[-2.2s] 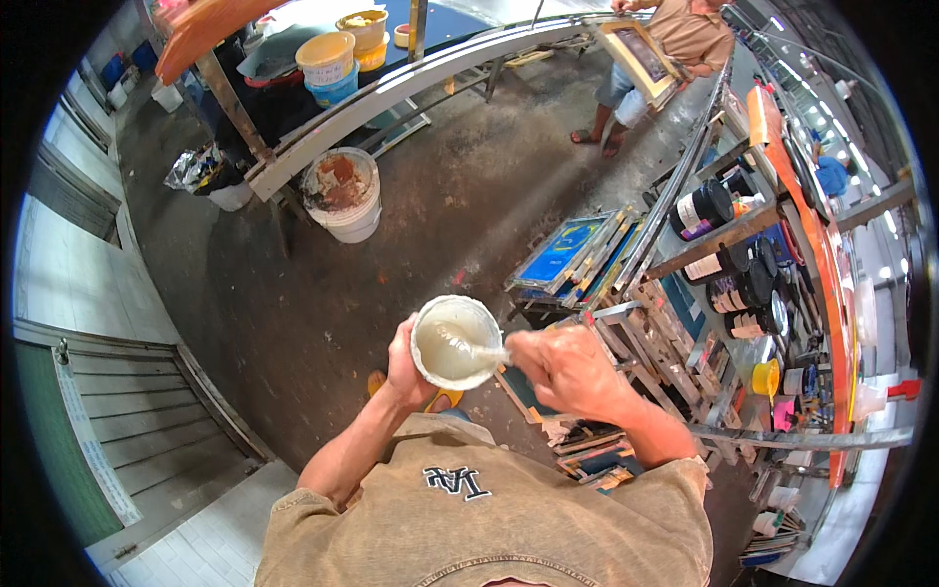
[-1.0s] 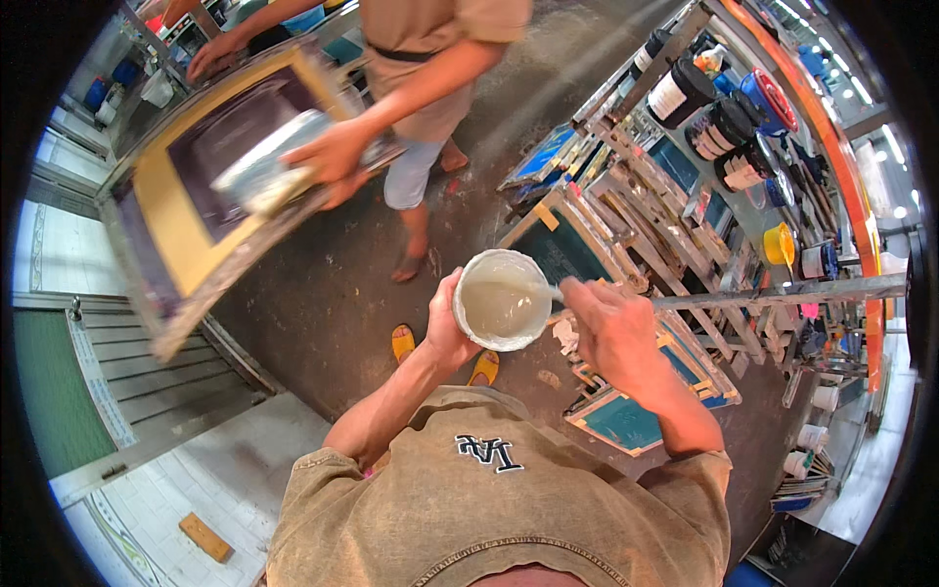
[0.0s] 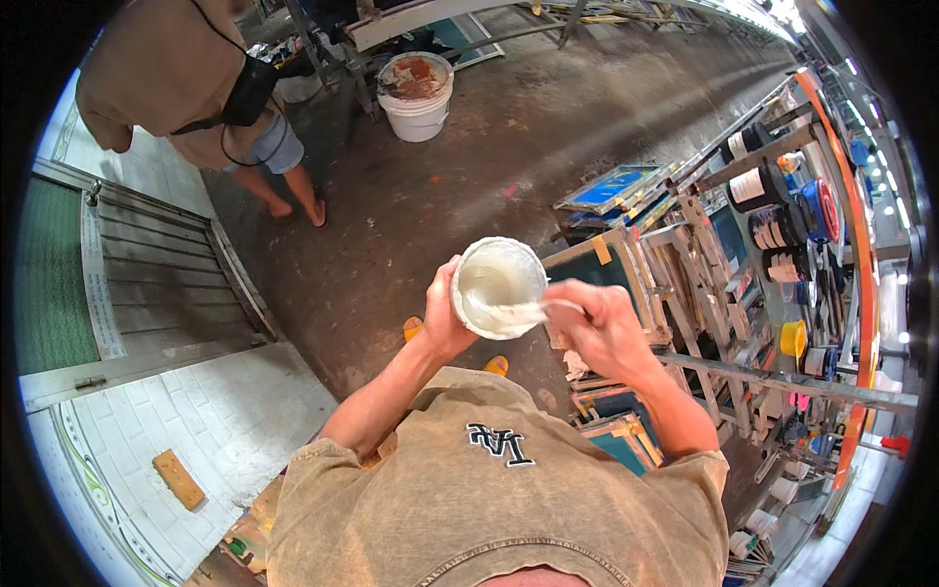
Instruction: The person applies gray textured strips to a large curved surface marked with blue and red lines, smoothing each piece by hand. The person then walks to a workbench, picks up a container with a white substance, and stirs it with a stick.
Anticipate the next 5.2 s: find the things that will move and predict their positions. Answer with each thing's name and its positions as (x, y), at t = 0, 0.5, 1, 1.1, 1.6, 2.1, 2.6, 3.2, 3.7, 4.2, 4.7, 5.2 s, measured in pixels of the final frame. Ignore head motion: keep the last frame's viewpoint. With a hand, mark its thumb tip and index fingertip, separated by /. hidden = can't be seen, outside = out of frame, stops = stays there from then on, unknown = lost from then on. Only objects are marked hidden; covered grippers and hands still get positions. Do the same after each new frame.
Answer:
white plastic cup of paste: (499, 288) (421, 251) (365, 238) (362, 230) (378, 182) (373, 146) (341, 127) (296, 138) (265, 134) (245, 107) (192, 94) (169, 74)
paste-coated stirring stick: (521, 310) (410, 231) (370, 239) (358, 221) (370, 145) (372, 103) (334, 84) (285, 112) (256, 93) (226, 67) (193, 67) (167, 50)
left hand: (458, 262)/(502, 250) (378, 226)/(420, 215) (325, 219)/(364, 204) (323, 213)/(362, 198) (336, 174)/(371, 153) (333, 143)/(365, 122) (306, 123)/(337, 105) (267, 136)/(293, 118) (238, 139)/(259, 117) (218, 117)/(240, 97) (174, 105)/(190, 88) (156, 83)/(167, 69)
right hand: (555, 314)/(549, 308) (455, 225)/(439, 211) (405, 226)/(395, 221) (386, 211)/(378, 210) (394, 132)/(385, 127) (405, 96)/(384, 86) (366, 74)/(359, 70) (301, 95)/(299, 94) (272, 80)/(265, 81) (247, 53)/(236, 54) (209, 53)/(200, 58) (177, 42)/(174, 43)

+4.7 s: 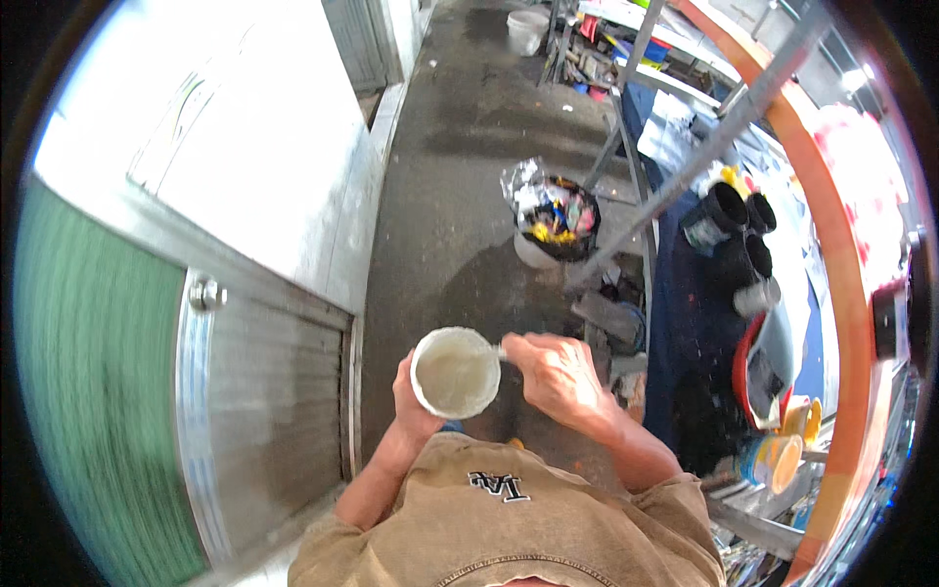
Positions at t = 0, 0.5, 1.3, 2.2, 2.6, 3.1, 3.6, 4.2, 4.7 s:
white plastic cup of paste: (455, 373) (417, 167) (453, 34) outside outside outside outside outside outside
paste-coated stirring stick: (489, 352) (440, 133) (465, 6) outside outside outside outside outside outside
left hand: (413, 351)/(453, 338) (388, 152)/(417, 145) (434, 25)/(455, 30) outside outside outside outside outside outside
right hand: (530, 364)/(510, 350) (468, 144)/(460, 134) (479, 14)/(474, 4) outside outside outside outside outside outside

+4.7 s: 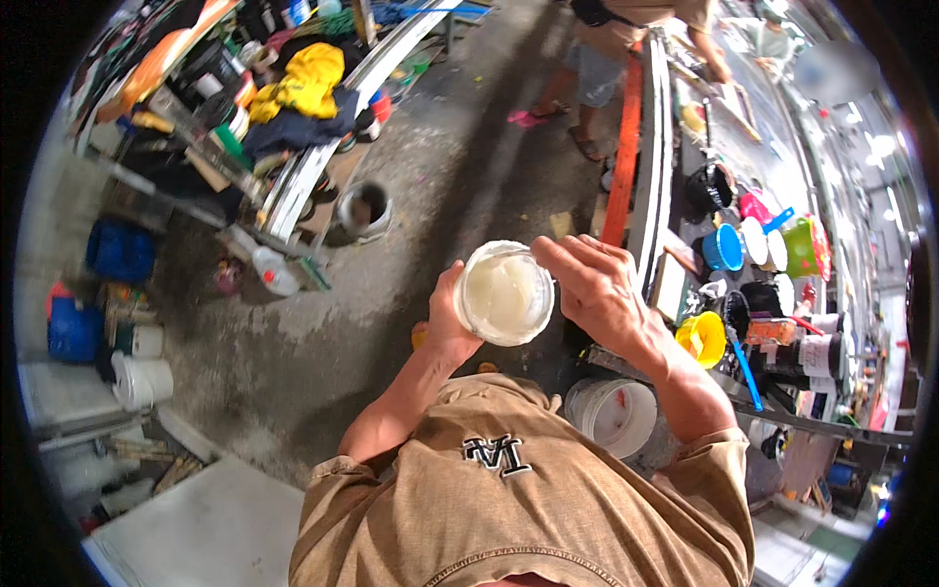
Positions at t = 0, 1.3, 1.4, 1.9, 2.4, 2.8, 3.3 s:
white plastic cup of paste: (503, 293) (611, 112) (615, 102) (612, 64) (621, 52) (640, 50) (638, 41)
paste-coated stirring stick: (521, 257) (635, 99) (643, 73) (640, 42) (644, 36) (669, 42) (661, 32)
left hand: (458, 261)/(499, 254) (587, 85)/(616, 96) (592, 76)/(621, 89) (595, 45)/(621, 56) (605, 35)/(626, 44) (629, 35)/(646, 44) (627, 27)/(644, 36)
right hand: (563, 273)/(545, 250) (659, 108)/(657, 108) (664, 92)/(662, 86) (660, 54)/(658, 48) (662, 52)/(660, 43) (683, 56)/(682, 50) (674, 42)/(676, 39)

